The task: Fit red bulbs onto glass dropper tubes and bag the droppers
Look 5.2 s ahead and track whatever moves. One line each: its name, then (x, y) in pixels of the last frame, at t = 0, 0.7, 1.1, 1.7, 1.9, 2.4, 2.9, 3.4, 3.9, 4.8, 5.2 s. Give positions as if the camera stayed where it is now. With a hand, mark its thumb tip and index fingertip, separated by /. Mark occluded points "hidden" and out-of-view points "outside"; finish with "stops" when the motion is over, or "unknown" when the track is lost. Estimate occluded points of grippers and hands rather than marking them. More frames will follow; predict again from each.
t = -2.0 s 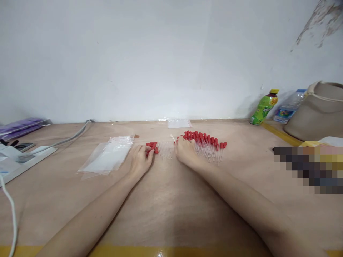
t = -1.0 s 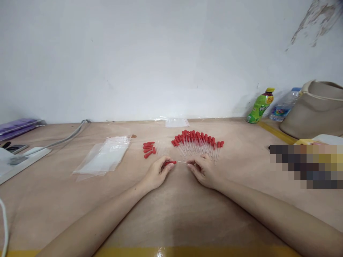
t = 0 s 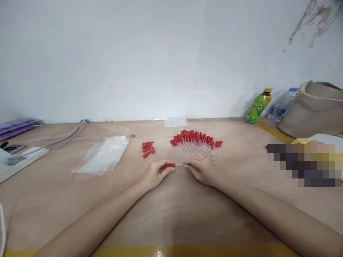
red rubber bulb: (170, 166) (170, 168) (170, 170) (170, 170) (172, 165) (179, 137) hidden hidden hidden hidden hidden
red rubber bulb: (147, 154) (147, 154) (147, 154) (147, 154) (147, 154) (147, 154) (147, 154) (147, 151) (146, 152) (165, 158) (167, 162)
glass dropper tube: hidden hidden hidden hidden hidden hidden hidden hidden (166, 146) (177, 160) (177, 164)
left hand: (174, 169)/(175, 166) (174, 171)/(175, 170) (174, 173)/(175, 172) (173, 173)/(175, 170) (169, 168)/(171, 160) (148, 152)/(148, 150) (148, 152)/(147, 150) (151, 152)/(152, 151) (151, 154)/(152, 153) (168, 164)/(171, 161) (169, 165)/(172, 165)
right hand: (187, 167)/(183, 166) (187, 167)/(186, 171) (184, 168)/(184, 173) (182, 169)/(187, 177) (185, 168)/(189, 174) (181, 139)/(183, 143) (174, 148)/(178, 150) (165, 148)/(169, 151) (166, 146)/(168, 149) (184, 162)/(183, 164) (184, 163)/(181, 166)

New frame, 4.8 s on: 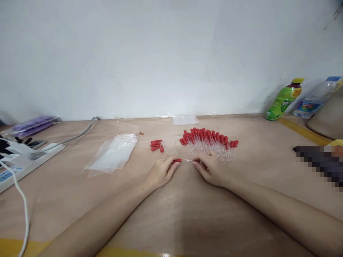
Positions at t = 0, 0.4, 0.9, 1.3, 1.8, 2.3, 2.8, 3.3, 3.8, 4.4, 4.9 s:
red rubber bulb: (177, 161) (178, 165) (179, 167) (179, 169) (178, 168) (192, 128) hidden hidden hidden hidden hidden
glass dropper tube: (188, 161) (188, 164) (188, 167) (188, 168) (185, 166) (198, 136) hidden hidden hidden hidden hidden
red rubber bulb: (162, 148) (162, 148) (162, 148) (162, 148) (162, 148) (162, 148) (162, 148) (161, 148) (176, 163) (178, 162) (179, 164)
glass dropper tube: hidden hidden hidden hidden hidden hidden hidden hidden (197, 152) (191, 161) (188, 165)
left hand: (178, 164)/(181, 161) (179, 166)/(183, 166) (181, 169)/(183, 169) (182, 170)/(183, 169) (180, 169)/(182, 166) (158, 148)/(159, 145) (159, 149)/(159, 147) (164, 150)/(162, 149) (170, 163)/(174, 160) (180, 164)/(182, 163) (181, 165)/(183, 165)
right hand: (195, 163)/(194, 165) (195, 164)/(192, 167) (196, 166)/(193, 169) (192, 167)/(191, 171) (189, 166)/(193, 173) (196, 134)/(197, 141) (186, 139)/(191, 145) (180, 147)/(180, 149) (203, 156)/(197, 151) (199, 164)/(195, 164) (195, 166)/(192, 168)

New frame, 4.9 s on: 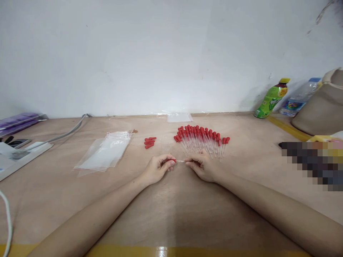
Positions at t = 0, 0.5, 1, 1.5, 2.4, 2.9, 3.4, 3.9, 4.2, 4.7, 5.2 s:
red rubber bulb: (173, 161) (172, 163) (172, 165) (171, 163) (190, 131) hidden hidden hidden hidden hidden hidden
red rubber bulb: (149, 146) (149, 146) (149, 146) (149, 146) (149, 146) (153, 148) (152, 147) (168, 156) (167, 159) (170, 164) (169, 161)
glass dropper tube: hidden hidden hidden hidden hidden hidden (170, 137) (180, 155) (179, 158) (180, 163) (180, 161)
left hand: (175, 162)/(176, 162) (177, 166)/(177, 163) (176, 168)/(177, 165) (175, 165)/(176, 162) (153, 147)/(152, 144) (153, 148)/(154, 145) (155, 149)/(155, 148) (171, 160)/(172, 157) (170, 162)/(172, 159) (173, 166)/(173, 166) (173, 164)/(173, 163)
right hand: (188, 162)/(185, 164) (190, 163)/(188, 163) (188, 163)/(187, 167) (186, 164)/(187, 169) (189, 134)/(195, 140) (168, 144)/(172, 145) (173, 142)/(175, 142) (191, 159)/(185, 158) (190, 161)/(185, 161) (188, 161)/(184, 164) (189, 161)/(186, 164)

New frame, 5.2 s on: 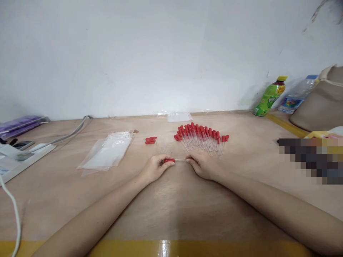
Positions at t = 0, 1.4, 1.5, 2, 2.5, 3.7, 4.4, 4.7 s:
red rubber bulb: (170, 160) (206, 124) (210, 130) hidden hidden hidden hidden hidden
glass dropper tube: (181, 159) (210, 132) hidden hidden hidden hidden hidden hidden
red rubber bulb: (150, 143) hidden hidden (151, 143) hidden (173, 155) (172, 157) (174, 164)
glass dropper tube: hidden hidden hidden hidden hidden (184, 153) (182, 158) (184, 163)
left hand: (174, 163)/(174, 161) (156, 148)/(156, 144) (155, 147)/(154, 144) (152, 144)/(153, 141) (151, 144)/(152, 145) (172, 159)/(174, 154) (175, 158)/(176, 157) (178, 165)/(180, 165)
right hand: (189, 159)/(186, 162) (209, 131)/(212, 137) (209, 132)/(212, 138) (173, 142)/(178, 145) (168, 145)/(171, 146) (193, 157)/(189, 156) (189, 162)/(185, 163) (191, 162)/(188, 164)

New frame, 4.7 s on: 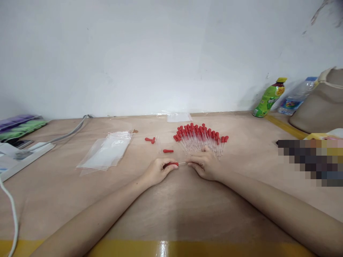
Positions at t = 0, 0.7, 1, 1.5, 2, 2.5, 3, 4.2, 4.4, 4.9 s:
red rubber bulb: (174, 164) (173, 163) (173, 164) (173, 159) (183, 133) hidden hidden hidden hidden hidden
red rubber bulb: (168, 151) (168, 151) (168, 151) (168, 151) (168, 151) (166, 152) (174, 153) (191, 150) (190, 152) (189, 154)
glass dropper tube: hidden hidden hidden hidden hidden hidden hidden (173, 149) (178, 151) (179, 154)
left hand: (177, 165)/(179, 165) (177, 165)/(178, 162) (178, 166)/(179, 163) (174, 162)/(174, 153) (172, 163)/(170, 165) (157, 146)/(156, 146) (154, 143)/(154, 139) (165, 153)/(170, 150) (169, 155)/(175, 153) (171, 158)/(177, 153)
right hand: (190, 163)/(187, 165) (189, 161)/(189, 164) (187, 161)/(189, 167) (187, 162)/(191, 168) (183, 135)/(186, 141) (166, 148)/(171, 148) (174, 154)/(173, 153) (191, 153)/(186, 150) (190, 155)/(185, 151) (187, 156)/(184, 155)

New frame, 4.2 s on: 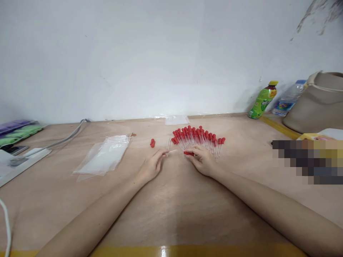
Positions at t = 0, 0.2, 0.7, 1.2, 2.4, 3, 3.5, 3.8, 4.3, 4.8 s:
red rubber bulb: (189, 153) (187, 154) (186, 157) (187, 159) (185, 162) (184, 160) (213, 132) hidden hidden hidden
glass dropper tube: (171, 152) (175, 154) (177, 157) (178, 160) (176, 163) (176, 161) (203, 140) hidden hidden hidden
left hand: (163, 156)/(168, 153) (167, 158)/(173, 156) (169, 161)/(175, 156) (170, 162)/(177, 159) (172, 165)/(177, 162) (173, 163)/(179, 159) (156, 148)/(156, 143) (155, 148)/(154, 141) (158, 146)/(157, 140) (154, 145)/(157, 144)
right hand: (189, 155)/(184, 152) (188, 157)/(183, 154) (185, 159)/(182, 158) (185, 161)/(182, 161) (183, 165)/(179, 164) (182, 163)/(178, 161) (209, 127)/(208, 124) (207, 132)/(211, 128) (178, 147)/(179, 148) (170, 149)/(172, 146)

